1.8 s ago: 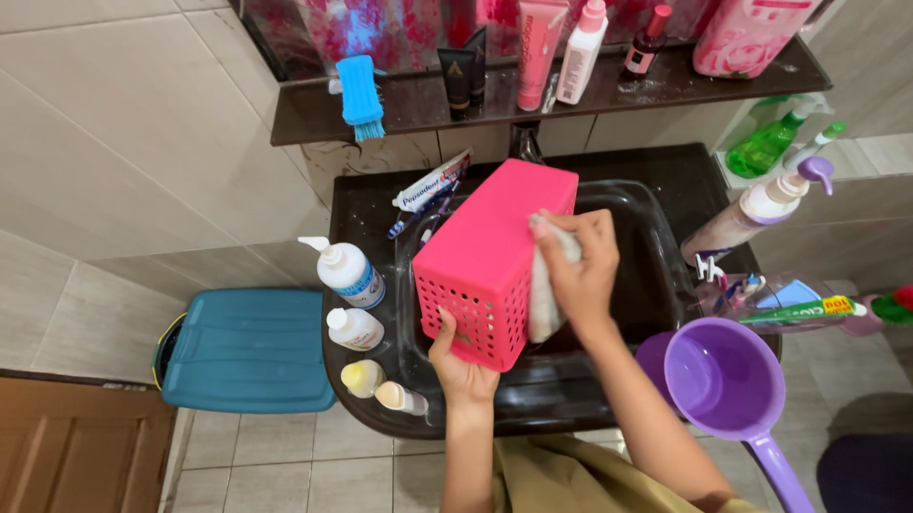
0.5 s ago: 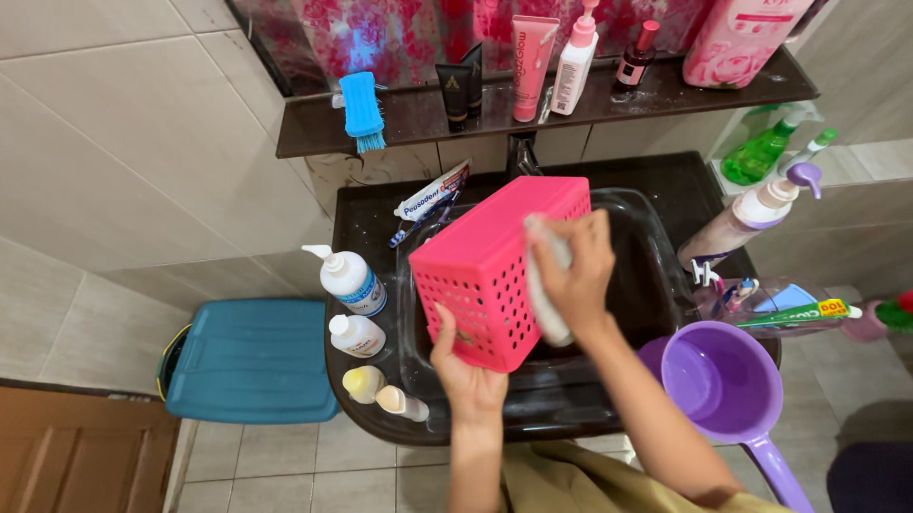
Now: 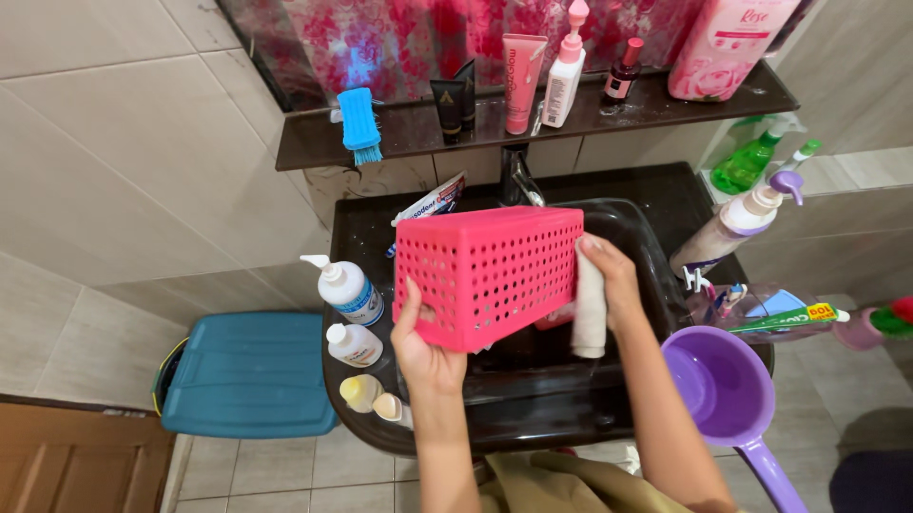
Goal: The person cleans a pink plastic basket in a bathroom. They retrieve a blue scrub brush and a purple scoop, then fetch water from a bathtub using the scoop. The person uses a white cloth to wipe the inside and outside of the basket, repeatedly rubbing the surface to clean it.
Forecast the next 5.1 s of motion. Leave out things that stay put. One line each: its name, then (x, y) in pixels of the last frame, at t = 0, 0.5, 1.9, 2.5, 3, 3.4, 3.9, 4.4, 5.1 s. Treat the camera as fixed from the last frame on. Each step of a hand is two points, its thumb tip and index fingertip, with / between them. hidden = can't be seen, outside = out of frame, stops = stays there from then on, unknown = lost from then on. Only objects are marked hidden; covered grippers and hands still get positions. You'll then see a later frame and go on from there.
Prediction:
pink perforated plastic basket: (488, 275) (442, 250) (531, 295) (501, 273) (495, 252) (486, 226) (490, 241) (462, 229) (454, 222)
white cloth: (589, 299) (551, 337) (598, 294) (616, 356) (592, 296) (514, 315) (632, 219) (540, 294) (525, 305)
left hand: (405, 283)/(418, 259) (534, 291)/(535, 277) (486, 322)/(508, 292) (480, 298)/(485, 271) (469, 270)/(507, 242) (454, 271)/(489, 242) (462, 275)/(473, 240) (456, 268)/(475, 235) (446, 259)/(452, 231)
right hand: (586, 242)/(574, 236) (559, 278)/(552, 276) (564, 252)/(579, 235) (571, 319)/(572, 300) (583, 246)/(609, 223) (515, 306)/(526, 286) (626, 200)/(662, 172) (537, 311)/(551, 260) (541, 341)/(533, 301)

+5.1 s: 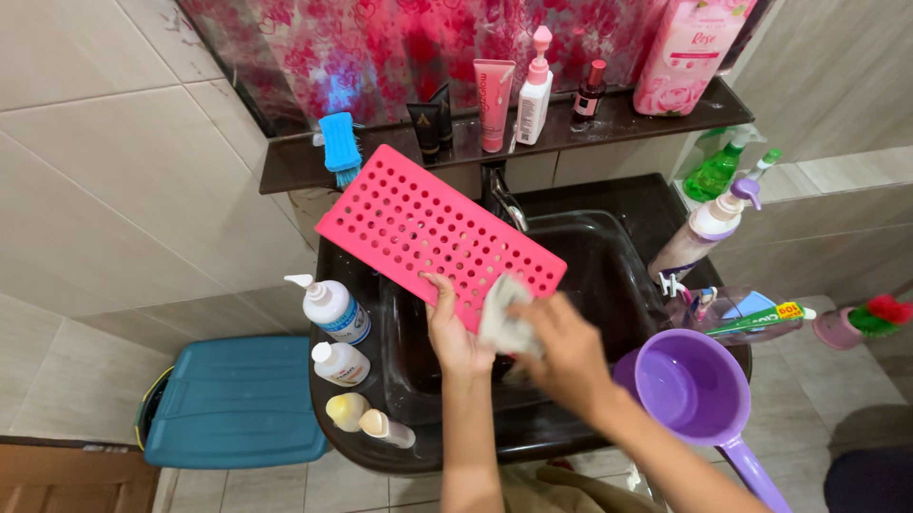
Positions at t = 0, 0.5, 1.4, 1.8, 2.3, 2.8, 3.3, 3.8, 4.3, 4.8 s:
pink perforated plastic basket: (439, 239) (445, 248) (453, 244) (454, 245) (440, 258) (444, 288) (506, 283) (481, 270) (475, 257) (471, 253)
white cloth: (508, 316) (555, 274) (529, 242) (515, 345) (495, 273) (531, 352) (453, 283) (530, 366) (464, 294) (526, 215)
left hand: (432, 275)/(437, 249) (453, 285)/(466, 256) (464, 290)/(473, 261) (427, 289)/(452, 262) (449, 283)/(451, 262) (407, 273)/(429, 246) (420, 271)/(452, 240) (386, 269)/(432, 233) (397, 266)/(444, 232) (417, 270)/(442, 229)
right hand: (525, 351)/(515, 312) (547, 271)/(557, 243) (536, 253)/(533, 224) (514, 335)/(507, 326) (493, 292)/(493, 256) (516, 351)/(512, 334) (443, 260)/(446, 237) (532, 360)/(523, 339) (495, 332)/(464, 295) (528, 248)/(516, 211)

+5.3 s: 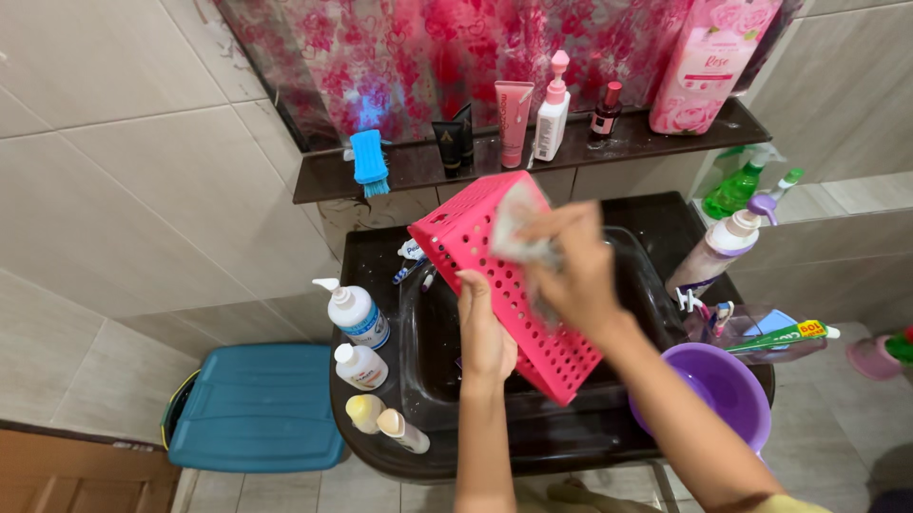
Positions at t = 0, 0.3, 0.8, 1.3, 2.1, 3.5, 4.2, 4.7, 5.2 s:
pink perforated plastic basket: (508, 282) (510, 288) (503, 289) (476, 284) (503, 248) (506, 241) (501, 262) (516, 277) (521, 290)
white cloth: (524, 235) (533, 204) (512, 297) (490, 303) (538, 382) (564, 368) (615, 371) (588, 381) (573, 287)
left hand: (464, 278)/(491, 249) (461, 283)/(487, 252) (446, 281)/(483, 251) (439, 284)/(481, 251) (434, 297)/(452, 260) (427, 309)/(446, 261) (421, 257)/(436, 236) (500, 288)/(512, 281) (490, 298)/(528, 276)
right hand: (525, 262)/(520, 237) (536, 224)/(536, 201) (515, 259)/(497, 238) (475, 296)/(466, 263) (516, 330)/(516, 319) (564, 330)/(565, 309) (639, 317)/(618, 284) (577, 339)/(587, 322) (563, 300)/(566, 270)

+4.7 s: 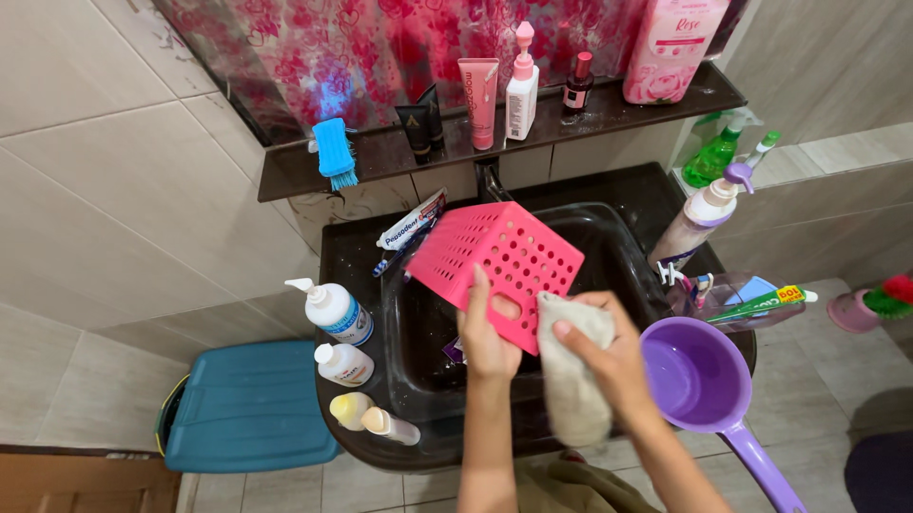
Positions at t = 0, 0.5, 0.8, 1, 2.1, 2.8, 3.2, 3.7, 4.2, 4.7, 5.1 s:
pink perforated plastic basket: (495, 266) (501, 279) (488, 263) (491, 267) (472, 285) (486, 293) (491, 282) (475, 261) (477, 257) (477, 265) (471, 262)
white cloth: (573, 366) (551, 275) (531, 299) (545, 272) (563, 294) (592, 323) (593, 295) (574, 269) (547, 293) (569, 276) (545, 328)
left hand: (479, 279)/(492, 270) (469, 290)/(508, 264) (447, 295)/(483, 267) (452, 290)/(484, 261) (489, 295)/(486, 287) (449, 277)/(454, 277) (500, 329)/(496, 275) (536, 334)/(521, 307) (539, 331)/(531, 294) (538, 334)/(517, 322) (484, 298)/(485, 271)
right hand: (560, 325)/(570, 307) (542, 288)/(543, 258) (517, 275)/(520, 261) (537, 232)/(546, 223) (547, 292)/(540, 269) (602, 269)/(582, 245) (579, 262)/(585, 238) (559, 238)/(565, 223) (529, 279)/(532, 257) (558, 258)/(557, 234) (536, 314)/(521, 292)

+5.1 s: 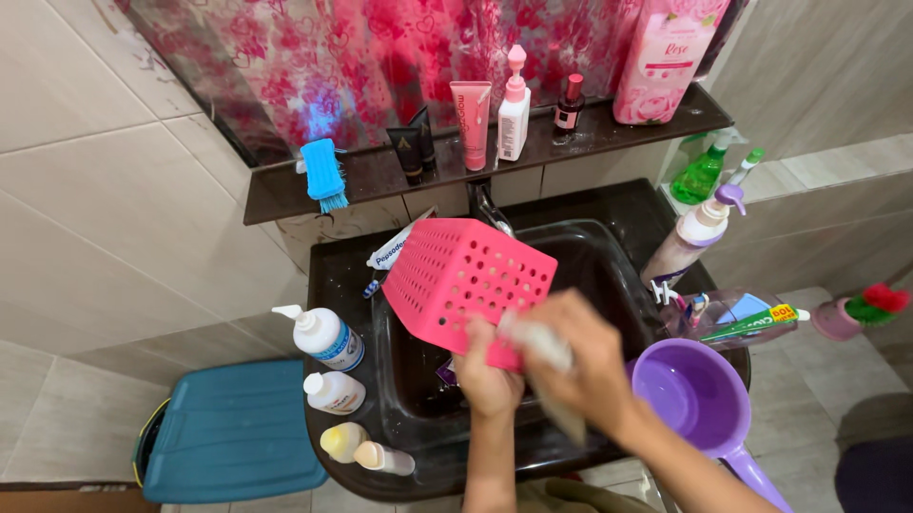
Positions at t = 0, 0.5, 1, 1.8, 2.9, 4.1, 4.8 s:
pink perforated plastic basket: (465, 285) (475, 298) (471, 302) (484, 313) (486, 311) (473, 326) (475, 336)
white cloth: (544, 356) (553, 332) (553, 313) (575, 304) (562, 328) (572, 316) (523, 283)
left hand: (479, 322)/(480, 294) (433, 326)/(470, 340) (420, 322)/(452, 284) (402, 331)/(434, 292) (441, 346)/(460, 282) (430, 365)/(435, 319) (465, 384)/(462, 333)
right hand: (533, 341)/(518, 320) (535, 318)/(536, 298) (537, 285)/(546, 269) (581, 253)/(582, 239) (540, 300)/(550, 282) (542, 286)/(544, 267) (495, 280)/(491, 259)

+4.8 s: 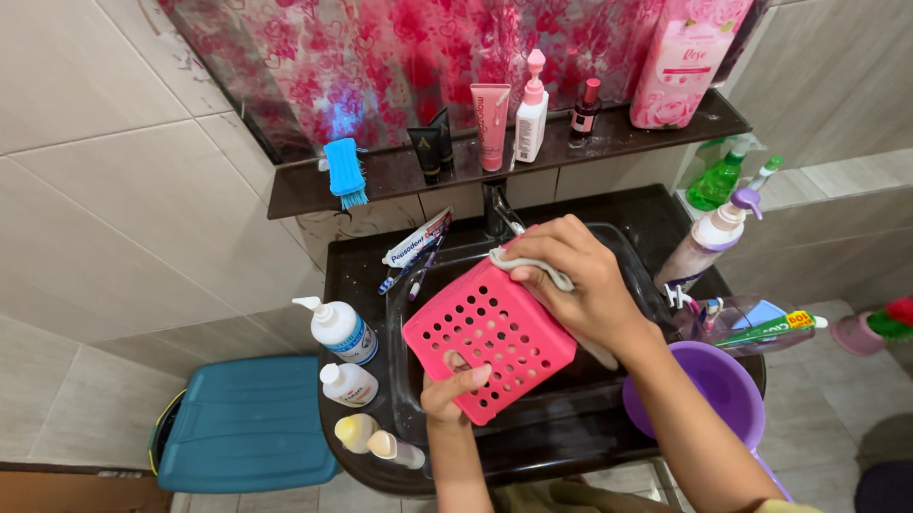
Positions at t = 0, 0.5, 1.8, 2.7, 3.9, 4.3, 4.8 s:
pink perforated plastic basket: (489, 333) (488, 317) (488, 297) (546, 378) (540, 374) stops
white cloth: (542, 278) (568, 306) (574, 364) (605, 466) (564, 473) (574, 465) (571, 451)
left hand: (478, 380)/(477, 330) (487, 371)/(484, 335) (496, 411)/(506, 401) (522, 478)/(513, 439) (546, 462)/(532, 399) stops
right hand: (514, 274)/(511, 253) (546, 316)/(544, 296) (572, 313)/(571, 308) (590, 447)/(592, 435) (549, 469)/(548, 451) (561, 438)/(556, 420) (567, 436)/(566, 421)

